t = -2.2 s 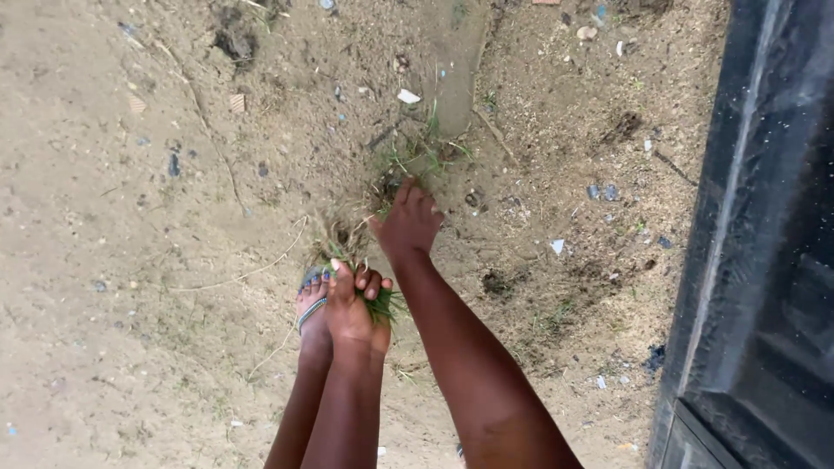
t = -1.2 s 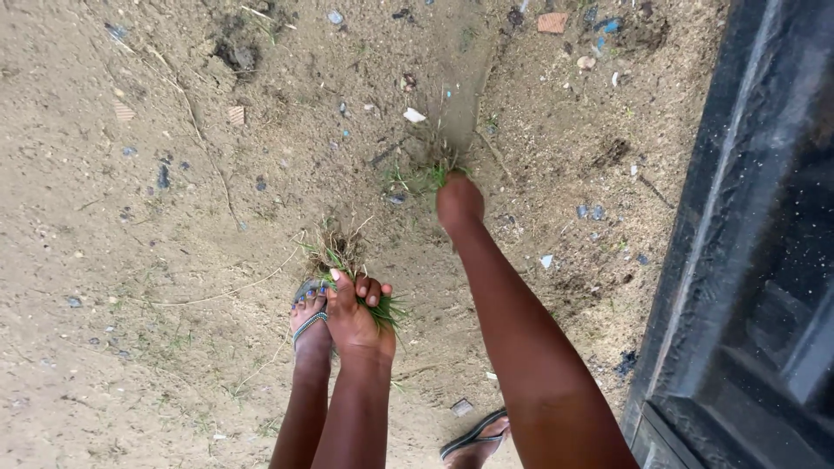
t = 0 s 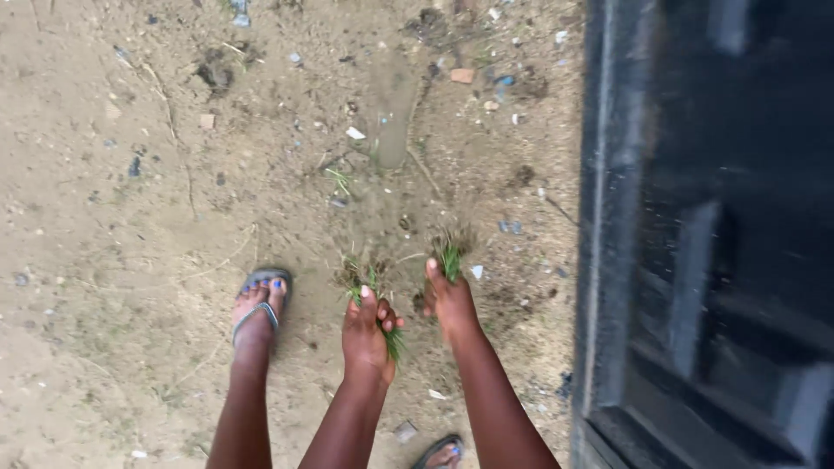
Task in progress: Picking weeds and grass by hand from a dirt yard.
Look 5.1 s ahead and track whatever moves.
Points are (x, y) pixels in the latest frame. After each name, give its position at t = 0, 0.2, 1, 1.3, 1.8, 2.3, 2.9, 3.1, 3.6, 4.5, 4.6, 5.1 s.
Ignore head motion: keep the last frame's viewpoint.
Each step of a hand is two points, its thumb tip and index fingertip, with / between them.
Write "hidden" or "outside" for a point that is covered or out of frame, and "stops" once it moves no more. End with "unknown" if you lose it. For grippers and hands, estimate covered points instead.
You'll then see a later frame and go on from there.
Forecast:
large bunch of grass with roots: (366, 281) (389, 290) (373, 292) (426, 325) outside outside outside outside outside outside outside outside
tuft of grass with roots: (450, 253) (455, 302) hidden hidden hidden hidden hidden hidden hidden hidden hidden hidden
left hand: (362, 287)/(372, 303) (398, 318)/(405, 329) (447, 465)/(430, 452) outside outside outside outside outside outside outside outside outside
right hand: (430, 261)/(427, 278) (437, 312)/(436, 323) outside outside outside outside outside outside outside outside outside outside

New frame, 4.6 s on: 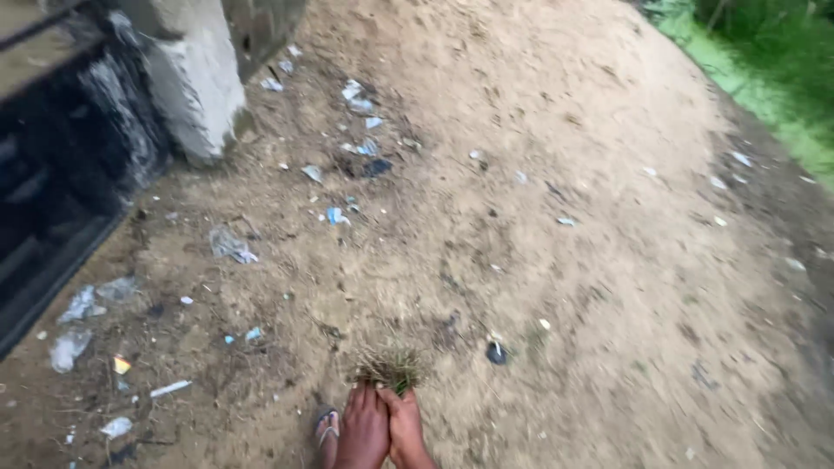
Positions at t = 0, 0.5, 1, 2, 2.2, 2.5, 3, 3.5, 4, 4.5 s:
large bunch of grass with roots: (387, 370) (448, 289) (439, 210) (397, 145) (376, 105) (351, 88) (351, 88) (351, 88) hidden hidden
left hand: (384, 403)/(380, 381) (446, 262)/(442, 247) (450, 165)/(445, 151) (395, 54)/(391, 46) (385, 19)/(376, 7) (381, 10)/(373, 3) (386, 29)/(386, 27) (390, 56)/(388, 51) (435, 142)/(431, 140) (509, 211)/(504, 213)
right hand: (386, 386)/(387, 375) (449, 242)/(447, 239) (453, 140)/(447, 139) (395, 35)/(391, 40) (385, 9)/(379, 15) (390, 37)/(390, 42) (437, 73)/(439, 75) (487, 102)/(487, 100) (554, 154)/(552, 154) (605, 223)/(601, 225)

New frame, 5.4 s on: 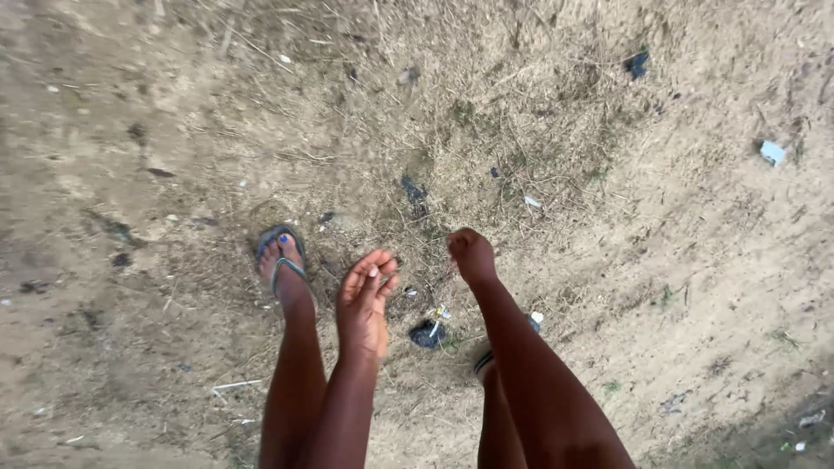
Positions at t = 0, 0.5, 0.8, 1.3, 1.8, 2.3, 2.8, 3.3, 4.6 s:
left hand: (375, 271)/(378, 253) (391, 266)/(393, 255) (400, 254)/(403, 245) (410, 246)/(412, 238) (407, 253)/(409, 244) (415, 235)/(414, 213) (401, 242)/(392, 223) (386, 249)/(381, 236) (195, 294)/(204, 271)
right hand: (451, 239)/(450, 238) (432, 165)/(424, 155) (424, 152)/(434, 161) (487, 170)/(485, 179) (430, 240)/(425, 234) (404, 265)/(404, 237) (428, 250)/(433, 248) (403, 243)/(406, 244) (310, 257)/(329, 212)

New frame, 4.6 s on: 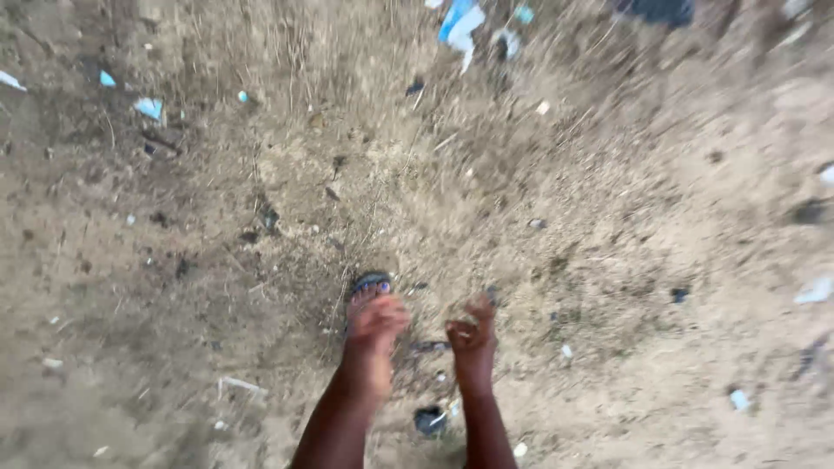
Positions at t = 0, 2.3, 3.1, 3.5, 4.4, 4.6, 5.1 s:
right hand: (452, 331)/(479, 305) outside unknown

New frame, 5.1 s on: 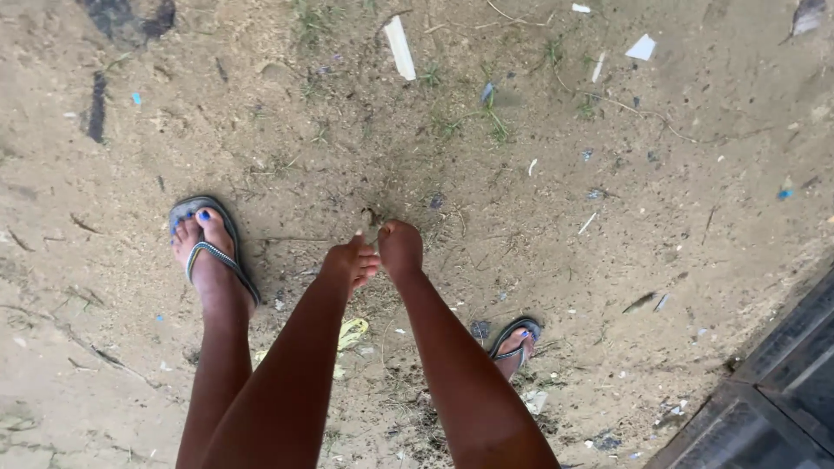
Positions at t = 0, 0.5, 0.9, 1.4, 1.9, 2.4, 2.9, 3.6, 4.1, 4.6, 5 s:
small bunch of weeds: hidden hidden (381, 171) (373, 186) (393, 200) (368, 182) (312, 175) (337, 188) (301, 176) (296, 187) (254, 197)
left hand: (359, 235)/(374, 253) (378, 183)/(386, 190) (381, 180)/(393, 185) (376, 196)/(387, 201) (396, 210)/(407, 213) (372, 191)/(382, 193) (315, 186)/(329, 184) (338, 199)/(348, 200) (305, 187)/(315, 189) (294, 196)/(305, 199) (255, 208)/(267, 208)
right hand: (379, 229)/(379, 235) (465, 185)/(467, 181) (469, 105)/(488, 101) (492, 141)/(480, 160) (490, 126)/(504, 128) (473, 133)/(476, 143) (313, 32)/(337, 18) (347, 168)/(354, 172) (342, 164)/(341, 160) (319, 86)/(322, 85) (292, 170)/(298, 167)

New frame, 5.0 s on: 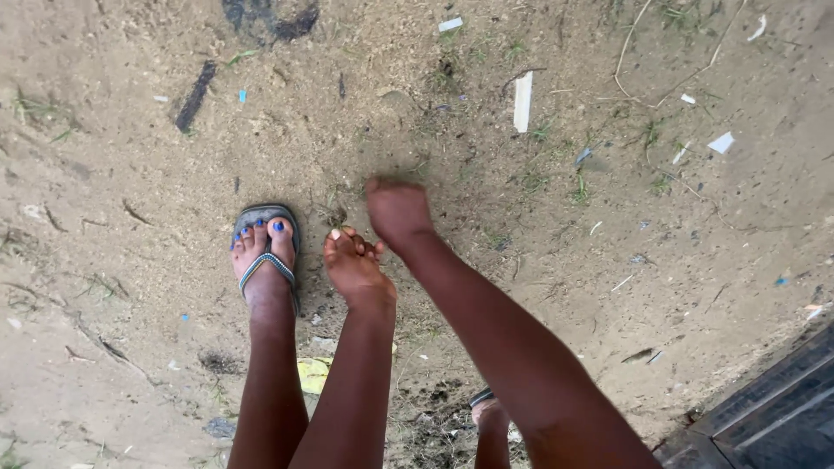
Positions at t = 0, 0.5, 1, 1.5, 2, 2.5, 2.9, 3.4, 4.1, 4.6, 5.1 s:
small bunch of weeds: (336, 220) (398, 215) (317, 224) (300, 227) (298, 231) (368, 226) (439, 250) (457, 372) (502, 358) (508, 340) (512, 338)
left hand: (334, 230)/(348, 233) (392, 231)/(405, 231) (318, 229)/(329, 228) (299, 233)/(311, 230) (301, 235)/(313, 229) (365, 235)/(376, 234) (435, 258)/(442, 263) (454, 385)/(468, 396) (497, 370)/(509, 375) (507, 355)/(516, 356) (511, 351)/(524, 352)
right hand: (374, 196)/(380, 194) (404, 223)/(408, 223) (362, 213)/(357, 200) (345, 200)/(346, 194) (339, 199)/(332, 192) (406, 211)/(404, 206) (503, 255)/(507, 248) (507, 224)/(509, 226) (571, 188)/(575, 192) (560, 205)/(555, 207) (549, 213)/(551, 216)

